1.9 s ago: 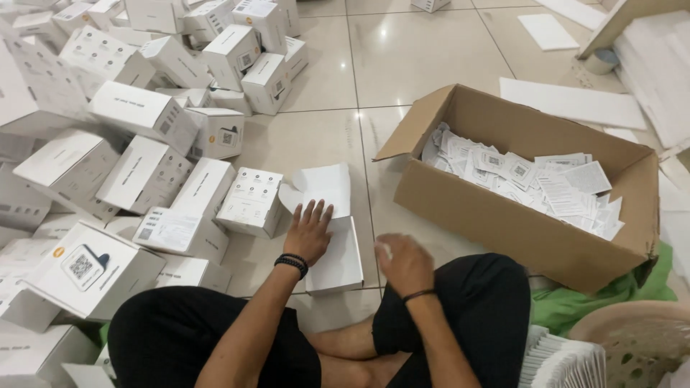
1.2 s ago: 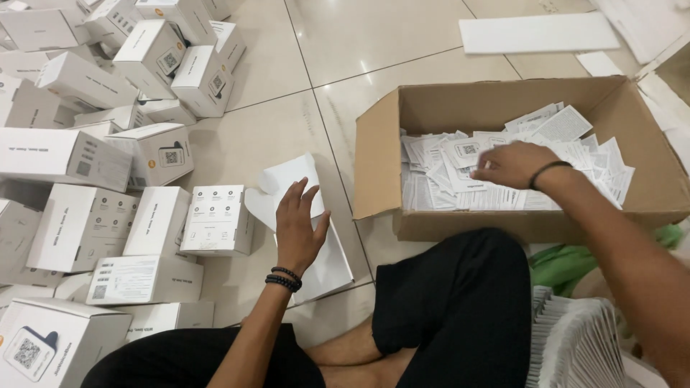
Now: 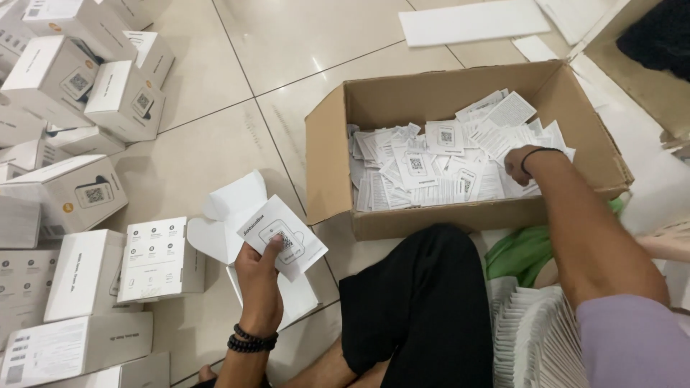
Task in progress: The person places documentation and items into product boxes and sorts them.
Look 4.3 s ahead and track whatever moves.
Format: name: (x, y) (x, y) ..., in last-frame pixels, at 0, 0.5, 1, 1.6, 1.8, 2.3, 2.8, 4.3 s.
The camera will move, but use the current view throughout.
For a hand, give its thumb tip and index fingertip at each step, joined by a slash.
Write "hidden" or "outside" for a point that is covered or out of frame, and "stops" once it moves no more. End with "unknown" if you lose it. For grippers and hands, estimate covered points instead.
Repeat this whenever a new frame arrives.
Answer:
QR code leaflet: (281, 237) (307, 238) (323, 234) (316, 257) (299, 264) (279, 306) hidden hidden
folded Jio leaflet: hidden (523, 174) (358, 164) (295, 240) (281, 250) (269, 295) stops
left hand: (278, 237)/(278, 228) (303, 238)/(303, 229) (302, 235)/(316, 232) (287, 248)/(293, 237) (273, 258)/(279, 247) (240, 295)/(202, 276) (289, 306)/(270, 279) outside/(586, 371)
right hand: (521, 176)/(514, 172) (510, 168)/(514, 158) (391, 151)/(388, 139) (372, 158)/(374, 153) (415, 156)/(408, 141) (370, 128)/(368, 124) (308, 320)/(301, 298) (611, 337)/(613, 336)

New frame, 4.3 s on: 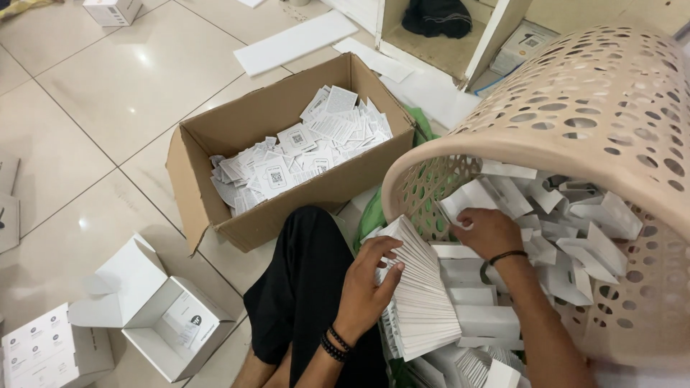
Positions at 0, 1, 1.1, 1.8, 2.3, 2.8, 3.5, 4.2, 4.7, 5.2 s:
white product box: (167, 318) (167, 318) (167, 318) (167, 318) (173, 323) (172, 326) (129, 340) (129, 340) (154, 333) (158, 325)
white cardboard tray insert: (470, 205) (453, 203) (455, 203) (251, 306) (174, 331) (163, 337) (150, 334) (150, 334) hidden hidden
white cardboard insert with hole: hidden hidden hidden hidden outside outside outside outside (148, 337) (150, 330)
left hand: (401, 267)/(399, 244) (402, 265)/(401, 246) (403, 265)/(402, 246) (209, 337)/(213, 310) (142, 332)/(140, 327) (152, 361)/(133, 350) outside outside (150, 361)/(112, 325) (158, 351)/(112, 324)
right hand: (453, 223)/(458, 222) (475, 197)/(477, 208) (495, 191)/(489, 191) (240, 275)/(226, 289) (207, 338)/(208, 332) (225, 326)/(221, 323) outside outside/(117, 360) (183, 334)/(162, 314) (184, 320)/(151, 285)

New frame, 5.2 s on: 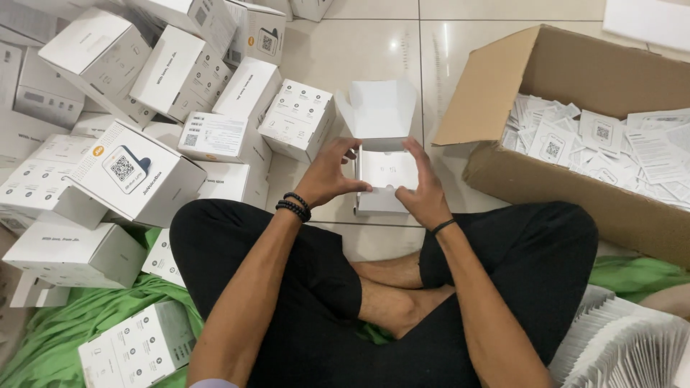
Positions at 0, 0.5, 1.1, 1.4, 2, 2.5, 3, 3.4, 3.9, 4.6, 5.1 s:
white product box: (384, 172) (381, 174) (382, 168) (376, 164) (376, 161) (371, 169) (370, 170) (368, 174) (376, 180) (390, 167) (388, 174)
left hand: (371, 189)/(360, 140) (368, 191)/(356, 142) (367, 203)/(355, 155) (372, 194)/(382, 155) (380, 185)/(394, 138) (378, 186)/(386, 138) (371, 179)/(386, 146) (375, 187)/(384, 144) (374, 136)/(349, 106) (330, 128)/(355, 127) (352, 146)/(351, 137)
right hand: (402, 187)/(409, 141) (393, 191)/(394, 153) (397, 196)/(419, 155) (399, 196)/(408, 162) (398, 193)/(404, 172) (398, 201)/(400, 179) (397, 200)/(400, 174) (394, 205)/(399, 179) (405, 156)/(418, 145) (466, 125)/(421, 122) (438, 146)/(426, 134)

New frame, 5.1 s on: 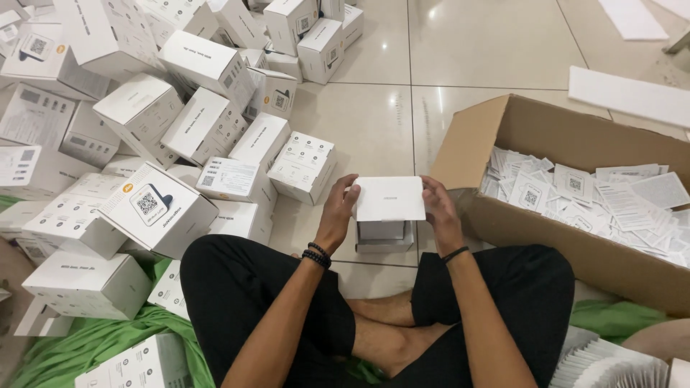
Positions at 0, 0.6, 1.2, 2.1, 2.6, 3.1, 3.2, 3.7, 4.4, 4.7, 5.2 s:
white product box: (387, 212) (382, 207) (394, 201) outside stops
white product box: (302, 167) (302, 167) (302, 167) (321, 162) (370, 208) (392, 205) (398, 205) (395, 201) (391, 184) (379, 195) (379, 195)
QR code leaflet: hidden hidden hidden hidden hidden hidden hidden hidden (543, 183) (582, 113) (470, 163)
left hand: (355, 186)/(354, 178) (367, 205)/(355, 188) (366, 185)/(360, 191) (323, 199)/(336, 167) (353, 194)/(341, 188) (339, 163)/(337, 178) (348, 150)/(345, 158) (365, 125)/(374, 91) (421, 198)/(422, 181) (447, 186)/(446, 169) (440, 187)/(440, 182)
right hand: (431, 189)/(421, 178) (403, 208)/(413, 190) (441, 196)/(428, 188) (362, 194)/(377, 161) (399, 212)/(397, 210) (413, 227)/(409, 217) (424, 218)/(424, 208) (419, 221)/(426, 211) (544, 185)/(540, 167) (578, 127)/(596, 114) (462, 186)/(467, 174)

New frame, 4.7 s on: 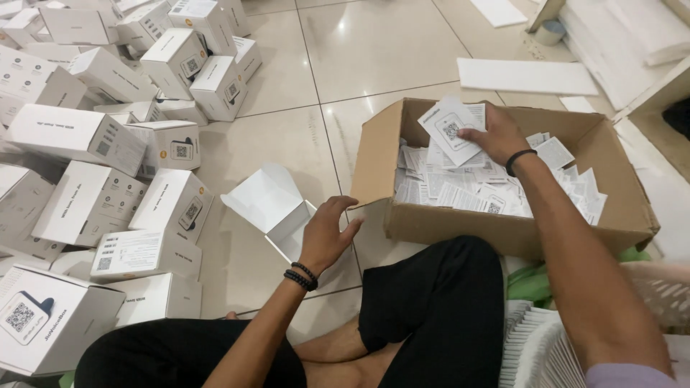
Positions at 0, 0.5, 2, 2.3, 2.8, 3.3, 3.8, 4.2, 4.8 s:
white product box: (293, 226) (293, 226) (293, 226) (293, 226) (293, 226) (299, 255) (303, 261) (311, 263) (319, 268)
QR code leaflet: (451, 129) (346, 213) (267, 308) (267, 308) (267, 308) hidden hidden hidden hidden
folded Jio leaflet: hidden hidden (348, 240) (337, 238) (311, 250) (308, 264) (323, 268) (320, 270) (333, 276)
printed text leaflet: hidden hidden (278, 249) (261, 245) (305, 250) hidden hidden hidden hidden
left hand: (358, 221)/(353, 204) (348, 227)/(349, 220) (289, 260)/(290, 253) (269, 261)/(273, 254) (291, 263)/(297, 253) (330, 288)/(304, 292) (312, 302)/(317, 262) (313, 278)/(302, 269) (448, 303)/(438, 298)
right hand: (461, 136)/(473, 120) (372, 218)/(376, 204) (348, 246)/(348, 241) (343, 250)/(338, 244) (324, 257)/(321, 242) (375, 233)/(378, 212) (330, 301)/(327, 300) (329, 306)/(329, 306) (451, 328)/(457, 308)

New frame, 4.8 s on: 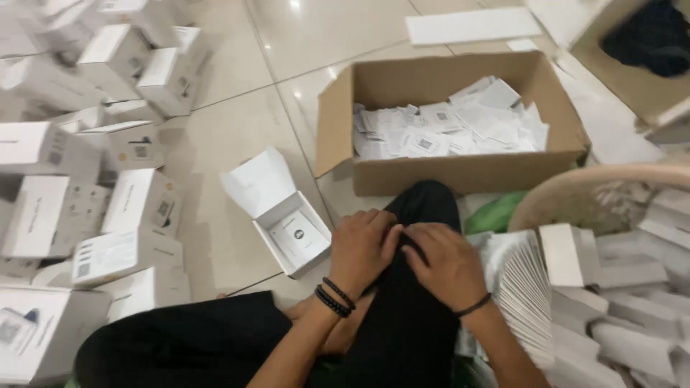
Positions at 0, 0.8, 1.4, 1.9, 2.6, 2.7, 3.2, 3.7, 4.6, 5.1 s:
white cardboard tray insert: (568, 254) (583, 246) (285, 209) (276, 237) (276, 245) stops
left hand: (399, 227)/(391, 225) (514, 249)/(508, 234) (275, 226)/(255, 213) (248, 250)/(223, 238) outside outside outside outside outside outside
right hand: (406, 249)/(409, 230) (599, 244)/(601, 220) (305, 210)/(309, 182) (274, 209)/(258, 200) outside outside outside outside outside outside

